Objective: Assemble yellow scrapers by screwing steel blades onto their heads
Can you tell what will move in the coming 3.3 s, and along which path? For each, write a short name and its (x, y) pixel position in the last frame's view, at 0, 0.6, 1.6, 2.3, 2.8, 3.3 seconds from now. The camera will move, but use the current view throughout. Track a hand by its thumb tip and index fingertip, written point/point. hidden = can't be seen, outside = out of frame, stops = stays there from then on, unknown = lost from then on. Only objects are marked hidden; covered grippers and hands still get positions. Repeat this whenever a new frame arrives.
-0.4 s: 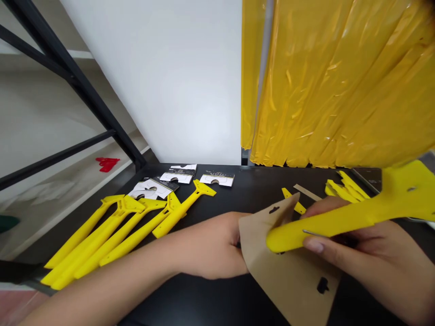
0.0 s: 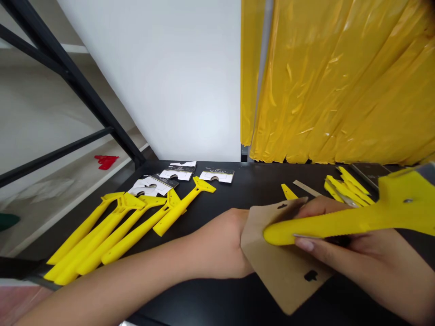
assembled yellow scraper: (353, 220) (277, 162) (260, 193) (253, 196) (265, 187) (272, 189)
folded cardboard packaging card: (282, 254) (262, 189) (260, 186) (223, 150) (229, 164) (231, 178)
small metal screwdriver: (309, 237) hidden (304, 242) (305, 241) (301, 209) (329, 193)
left hand: (295, 268)/(312, 229) (278, 213)/(279, 229) (271, 206)/(276, 182) (225, 159)/(230, 148) (225, 160)/(226, 160) (229, 173)/(227, 172)

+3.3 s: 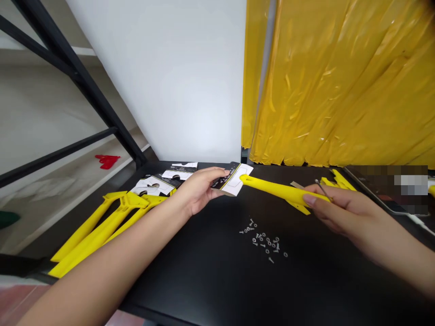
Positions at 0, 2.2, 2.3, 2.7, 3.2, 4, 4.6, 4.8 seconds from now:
assembled yellow scraper: (272, 188) outside outside outside hidden hidden hidden hidden
folded cardboard packaging card: (232, 178) outside outside outside hidden hidden hidden hidden
yellow scraper handle: (191, 202) (191, 202) (191, 202) (190, 205) (212, 216) (238, 218) (232, 214) (233, 208)
steel blade: (299, 186) (299, 186) (299, 186) (299, 186) (299, 186) (302, 196) (277, 181) (280, 179)
small metal screwdriver: (324, 191) hidden hidden hidden (300, 200) (312, 189) stops
left hand: (232, 173)/(230, 172) (210, 194)/(201, 187) (208, 197)/(199, 191) (200, 194)/(196, 195) (230, 231)/(210, 226) (274, 221)/(249, 228) (261, 222)/(262, 227) (258, 216)/(258, 222)

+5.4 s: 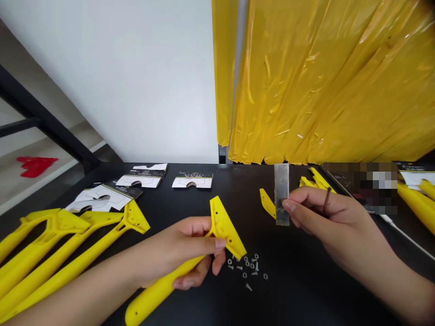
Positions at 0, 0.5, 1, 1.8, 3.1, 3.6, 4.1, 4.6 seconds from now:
yellow scraper handle: (189, 263) (188, 264) (188, 265) (199, 292) (210, 318) (210, 322) (204, 325) (192, 322)
small metal screwdriver: (326, 201) (325, 222) (321, 226) (307, 229) (295, 257) (288, 259) (284, 268) (273, 261)
left hand: (230, 241)/(221, 250) (230, 240)/(220, 249) (229, 240)/(218, 249) (247, 275)/(228, 301) (261, 276)/(252, 302) (266, 279)/(256, 302) (267, 290)/outside (262, 272)/(229, 316)
right hand: (282, 203)/(282, 213) (284, 211)/(271, 202) (280, 217)/(266, 206) (262, 231)/(262, 219) (257, 245)/(255, 248) (254, 248)/(253, 253) (250, 266)/(251, 268) (242, 260)/(258, 287)

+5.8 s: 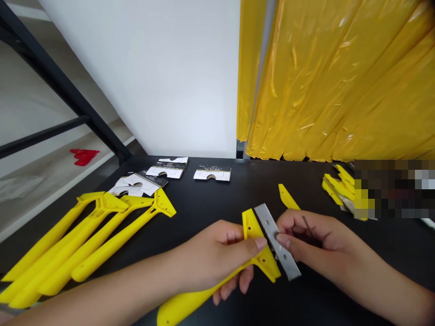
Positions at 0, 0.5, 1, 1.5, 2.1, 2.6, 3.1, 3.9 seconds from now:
yellow scraper handle: (221, 276) (221, 273) (225, 277) (226, 271) (217, 255) (217, 250) (228, 275) (227, 279)
steel blade: (277, 241) (287, 224) (283, 229) (286, 218) (281, 252) (276, 246) (280, 248) (274, 246)
small metal screwdriver: (308, 227) (328, 210) (319, 205) (315, 198) (310, 245) (311, 243) (311, 244) (306, 245)
left hand: (273, 235)/(251, 279) (272, 243)/(260, 266) (280, 265)/(277, 263) (280, 251)/(260, 266) (257, 214)/(250, 228) (262, 222)/(259, 209) (273, 240)/(266, 261) (277, 246)/(269, 270)
right hand: (271, 234)/(278, 251) (281, 221)/(297, 232) (282, 219)/(288, 233) (285, 211)/(288, 222) (273, 248)/(282, 264) (275, 243)/(285, 263) (273, 243)/(283, 258) (269, 237)/(278, 255)

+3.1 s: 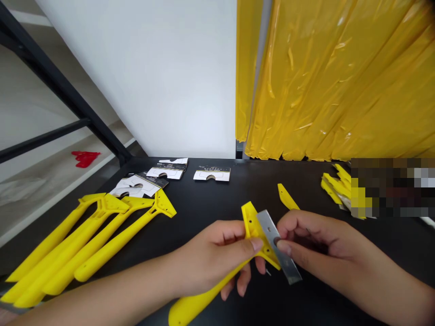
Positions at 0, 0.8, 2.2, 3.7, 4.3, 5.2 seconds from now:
yellow scraper handle: (228, 273) (227, 277) (226, 287) (217, 270) (218, 271) (226, 283)
steel blade: (279, 246) (274, 245) (271, 247) (258, 232) (259, 232) (275, 242)
yellow clamp plate: (287, 198) (287, 198) (287, 198) (280, 214) (288, 230) (269, 251)
small metal screwdriver: (309, 243) (304, 243) (301, 245) (299, 214) (305, 223) (283, 236)
left hand: (272, 239)/(265, 259) (276, 245)/(268, 269) (276, 239)/(268, 277) (257, 225)/(259, 260) (260, 227)/(261, 257) (281, 266)/(269, 277)
right hand: (272, 242)/(282, 256) (268, 235)/(278, 253) (265, 242)/(280, 263) (274, 223)/(290, 239) (279, 219)/(268, 195) (259, 246)/(280, 258)

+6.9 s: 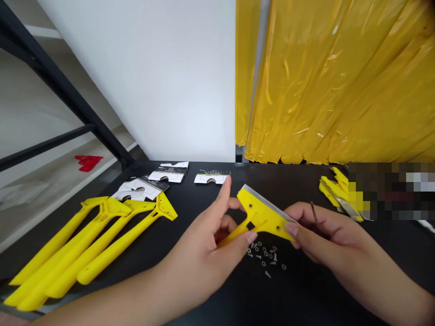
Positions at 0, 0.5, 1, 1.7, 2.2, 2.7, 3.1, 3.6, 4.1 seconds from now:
yellow scraper handle: (231, 237) (234, 271) (219, 260) (220, 262) (219, 263) (227, 274) (226, 273) (225, 275) (215, 260)
steel blade: (271, 205) (259, 216) (242, 202) (244, 203) (244, 203) (254, 213) (253, 211) (254, 214) (238, 199)
yellow clamp plate: (268, 214) (255, 227) (241, 211) (243, 213) (242, 213) (251, 223) (250, 222) (251, 226) (237, 210)
small metal screwdriver: (315, 216) (299, 231) (317, 280) (292, 281) (290, 265) (311, 210) (311, 214) (309, 215) (306, 197)
left hand: (254, 235)/(237, 182) (257, 222)/(259, 254) (241, 208)/(243, 236) (246, 210)/(246, 237) (244, 209)/(246, 239) (252, 221)/(255, 252) (253, 219)/(260, 229) (260, 227)/(249, 258) (248, 211)/(235, 242)
right hand: (278, 222)/(289, 244) (273, 227)/(271, 248) (295, 258)/(287, 260) (294, 265)/(294, 276) (299, 267)/(298, 271) (280, 226)/(288, 242) (284, 230)/(285, 246) (280, 234)/(281, 246) (290, 202)/(280, 205)

